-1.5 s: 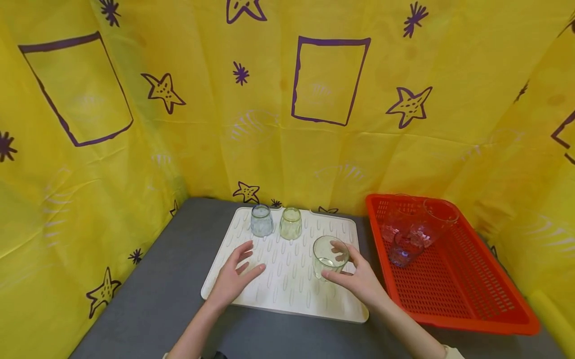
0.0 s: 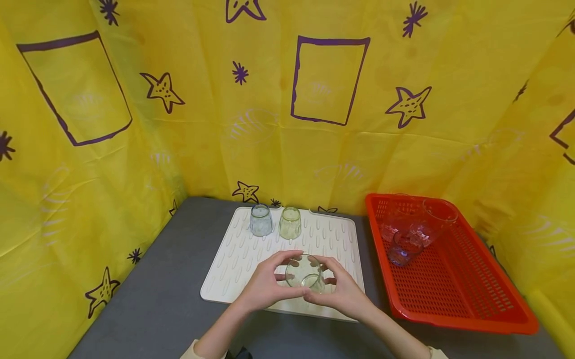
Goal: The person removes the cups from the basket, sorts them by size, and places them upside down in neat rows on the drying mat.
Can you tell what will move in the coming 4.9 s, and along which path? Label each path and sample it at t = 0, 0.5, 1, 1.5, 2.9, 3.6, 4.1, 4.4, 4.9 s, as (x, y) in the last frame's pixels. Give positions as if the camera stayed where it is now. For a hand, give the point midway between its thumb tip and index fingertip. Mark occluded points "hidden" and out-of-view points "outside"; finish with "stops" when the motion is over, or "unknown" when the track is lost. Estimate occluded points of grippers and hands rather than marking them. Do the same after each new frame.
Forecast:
small green glass: (305, 275) (309, 264) (308, 262) (307, 271) (305, 263) (326, 233) (323, 228) (320, 227) (316, 226)
left hand: (303, 273) (291, 259) (287, 256) (290, 268) (273, 265) (218, 264) (214, 268) stops
right hand: (303, 278) (309, 269) (312, 266) (312, 272) (311, 263) (327, 232) (323, 225) (319, 223) (314, 221)

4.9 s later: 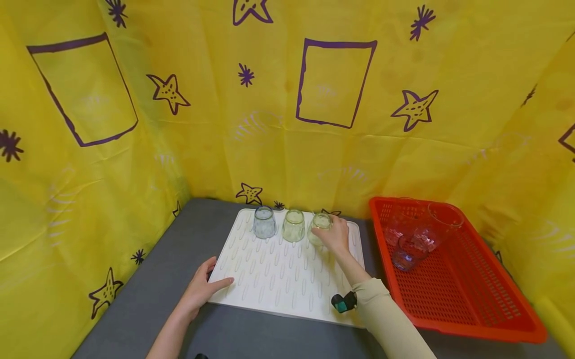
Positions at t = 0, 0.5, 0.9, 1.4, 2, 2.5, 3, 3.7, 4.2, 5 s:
right hand: (318, 224) (318, 224) (323, 225) (333, 229) (371, 232) (402, 238) (420, 241) (418, 249) (413, 252) (409, 252)

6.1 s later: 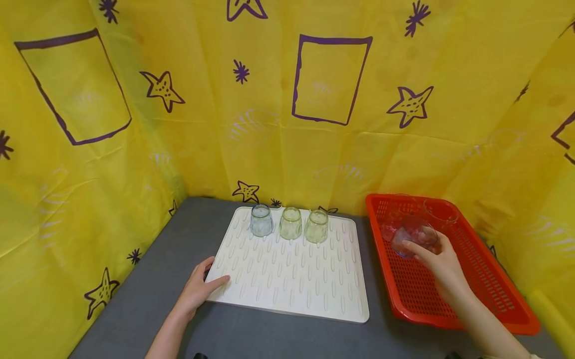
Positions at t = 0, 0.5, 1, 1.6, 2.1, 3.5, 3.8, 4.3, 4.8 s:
small blue glass: (414, 241) (386, 240) (354, 250) (336, 263) (324, 268) (309, 270) (311, 261) (310, 261) (312, 268)
right hand: (414, 236) (388, 239) (354, 250) (334, 262) (320, 268) (310, 270) (314, 263) (313, 265) (315, 271)

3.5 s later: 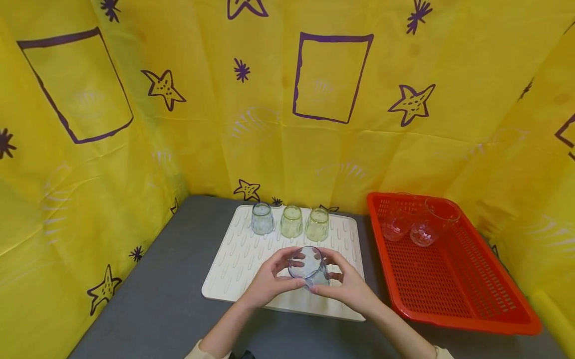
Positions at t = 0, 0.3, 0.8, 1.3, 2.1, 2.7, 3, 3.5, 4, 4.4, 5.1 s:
small blue glass: (309, 268) (311, 260) (310, 259) (312, 266) (309, 269) (307, 263) (308, 264) (330, 247) (342, 237) (346, 232) (344, 228)
left hand: (300, 267) (294, 257) (291, 254) (292, 263) (293, 267) (290, 263) (279, 262) (227, 250) (214, 257) (214, 262) (216, 266)
right hand: (310, 269) (314, 262) (313, 263) (315, 270) (314, 269) (314, 265) (318, 263) (336, 246) (346, 233) (348, 228) (344, 223)

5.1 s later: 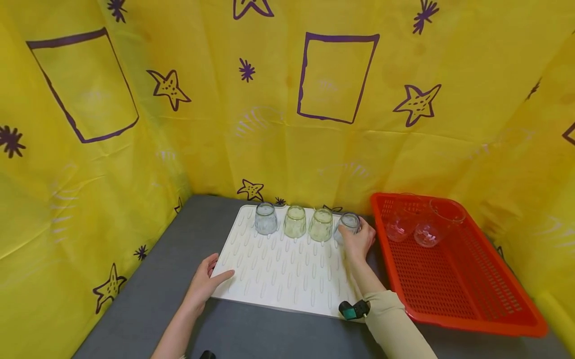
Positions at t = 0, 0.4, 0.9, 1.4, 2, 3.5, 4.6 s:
right hand: (348, 224) (348, 224) (349, 227) (347, 229) (415, 202) (452, 216) (444, 216)

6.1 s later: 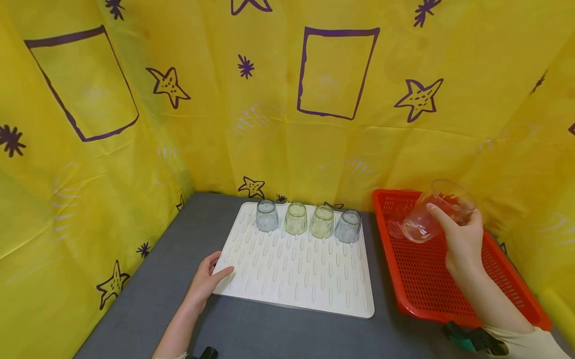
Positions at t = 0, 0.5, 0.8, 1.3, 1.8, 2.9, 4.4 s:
tall clear glass: (437, 211) (397, 221) (379, 231) (349, 246) (320, 260) (308, 269) (308, 261)
right hand: (446, 203) (405, 208) (384, 218) (348, 238) (320, 253) (309, 258) (312, 268)

